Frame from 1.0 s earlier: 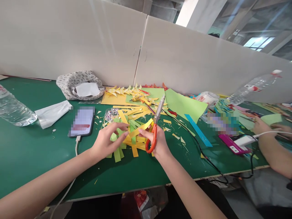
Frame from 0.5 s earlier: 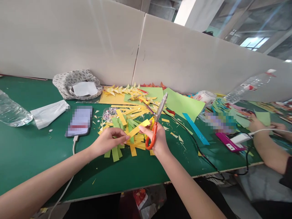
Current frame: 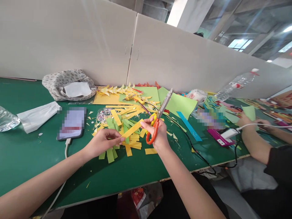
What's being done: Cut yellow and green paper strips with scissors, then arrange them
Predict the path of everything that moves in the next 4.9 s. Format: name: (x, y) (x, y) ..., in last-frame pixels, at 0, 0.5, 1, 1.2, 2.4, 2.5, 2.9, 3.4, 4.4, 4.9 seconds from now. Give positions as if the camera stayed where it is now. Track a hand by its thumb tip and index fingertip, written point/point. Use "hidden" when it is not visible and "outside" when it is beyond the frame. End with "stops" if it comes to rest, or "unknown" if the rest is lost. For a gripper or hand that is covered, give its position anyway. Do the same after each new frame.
orange-handled scissors: (158, 118) (158, 118) (157, 118) (156, 119) (133, 130) (132, 130) (135, 128) (130, 132) stops
yellow paper strip: (133, 129) (133, 129) (130, 125) (131, 126) (120, 126) (120, 127) (122, 126) (108, 116) stops
left hand: (125, 139)/(122, 143) (125, 138)/(123, 142) (119, 128)/(119, 130) (120, 130)/(119, 131) (120, 129)/(121, 130) (120, 129)/(121, 131) (123, 136)/(122, 134) (115, 124)/(113, 125) stops
right hand: (143, 122)/(150, 121) (144, 121)/(151, 121) (141, 122)/(150, 122) (141, 122)/(149, 121) (122, 142)/(130, 136) (122, 142)/(130, 136) (126, 140)/(132, 135) (126, 139)/(135, 131) (123, 141)/(133, 135) (122, 141)/(135, 139)

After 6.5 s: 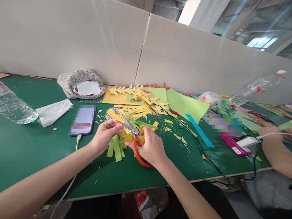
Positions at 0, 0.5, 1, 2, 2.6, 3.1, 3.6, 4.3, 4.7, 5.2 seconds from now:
orange-handled scissors: (136, 135) (136, 134) (136, 133) (136, 134) (136, 134) (137, 134) (137, 135) (137, 135) (137, 134) (145, 130)
yellow paper strip: (118, 120) (119, 120) (120, 120) (122, 124) (124, 126) (125, 125) (126, 128) (128, 135) (128, 136) (128, 134)
left hand: (123, 125)/(122, 125) (123, 125)/(122, 125) (124, 125)/(122, 126) (126, 127)/(126, 128) (128, 129)/(128, 131) (128, 128)/(129, 126) (122, 122)/(121, 123) (125, 126)/(125, 126) (126, 128)/(125, 128) (126, 126)/(123, 127)
right hand: (131, 141)/(141, 135) (130, 141)/(143, 139) (132, 140)/(144, 140) (132, 140)/(145, 141) (131, 140)/(144, 139) (133, 138)/(145, 139) (132, 140)/(144, 140) (135, 139)/(144, 139) (136, 139)/(144, 139) (137, 136)/(145, 139)

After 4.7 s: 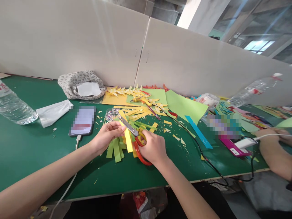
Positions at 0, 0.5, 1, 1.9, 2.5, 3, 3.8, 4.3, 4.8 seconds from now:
orange-handled scissors: (136, 135) (144, 130) (162, 122) (143, 135) (134, 137) stops
yellow paper strip: (127, 136) (128, 134) (138, 135) (122, 118) (119, 116) (119, 115) (119, 116) (120, 117) (123, 120)
left hand: (126, 128)/(124, 129) (125, 126)/(123, 127) (133, 141)/(129, 141) (125, 127)/(125, 128) (123, 125)/(121, 126) (123, 125)/(122, 126) (123, 125)/(123, 126) (125, 126)/(124, 128) (127, 129)/(126, 129)
right hand: (136, 139)/(144, 140) (136, 136)/(144, 139) (148, 126)/(155, 126) (134, 138)/(141, 136) (125, 143)/(139, 137) (127, 142)/(139, 137) (128, 141)/(141, 139) (128, 141)/(140, 131) (127, 142)/(140, 137)

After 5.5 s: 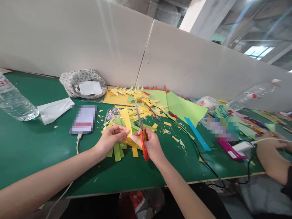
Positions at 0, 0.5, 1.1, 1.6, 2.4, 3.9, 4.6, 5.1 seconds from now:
orange-handled scissors: (141, 130) (146, 129) (135, 135) (135, 135) (135, 134) (141, 133) (135, 136) (135, 137)
yellow paper strip: (128, 122) (132, 123) (116, 112) (116, 113) (116, 113) (129, 136) (127, 130) (127, 130)
left hand: (129, 131)/(128, 132) (132, 136)/(132, 135) (125, 125)/(123, 125) (125, 125)/(123, 125) (125, 125)/(124, 125) (130, 131)/(129, 131) (126, 127)/(125, 128) (126, 126)/(126, 127)
right hand: (133, 136)/(138, 136) (135, 136)/(141, 134) (129, 140)/(140, 137) (129, 140)/(140, 137) (131, 139)/(142, 142) (132, 142)/(138, 138) (128, 143)/(139, 138) (128, 143)/(139, 140)

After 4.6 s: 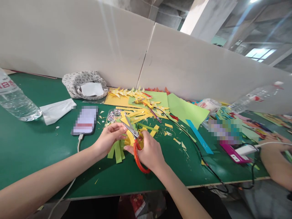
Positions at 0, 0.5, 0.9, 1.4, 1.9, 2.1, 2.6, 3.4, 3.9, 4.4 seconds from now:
orange-handled scissors: (136, 138) (136, 138) (136, 138) (138, 136) (137, 137) (137, 137) (136, 137) (141, 135) (142, 135) (136, 138)
yellow paper strip: (129, 131) (128, 131) (128, 130) (128, 130) (130, 135) (130, 135) (130, 134) (130, 136) (127, 126) (123, 123)
right hand: (129, 145)/(140, 139) (129, 144)/(140, 142) (129, 143)/(141, 144) (130, 142)/(141, 136) (130, 144)/(141, 138) (130, 144)/(142, 140) (131, 143)/(143, 143) (132, 144)/(137, 140) (135, 140)/(142, 135) (131, 144)/(141, 138)

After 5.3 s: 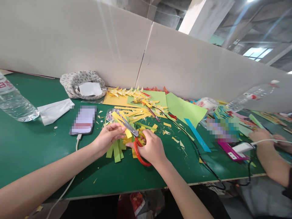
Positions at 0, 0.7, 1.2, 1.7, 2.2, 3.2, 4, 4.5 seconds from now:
orange-handled scissors: (136, 136) (164, 122) (162, 122) (163, 118) (138, 113) (157, 121) (153, 126) (153, 125)
yellow paper strip: (122, 124) (124, 124) (126, 131) hidden hidden hidden hidden hidden
left hand: (126, 128)/(126, 129) (125, 132)/(121, 124) (123, 125)/(124, 123) (128, 133)/(128, 134) (130, 135)/(128, 138) (127, 129)/(127, 124) (126, 130)/(126, 122) (123, 125)/(124, 120)
right hand: (131, 142)/(142, 140) (160, 127)/(163, 126) (160, 127)/(162, 125) (162, 121)/(165, 120) (140, 115)/(143, 113) (141, 127)/(151, 125) (141, 132)/(149, 129) (141, 133)/(150, 128)

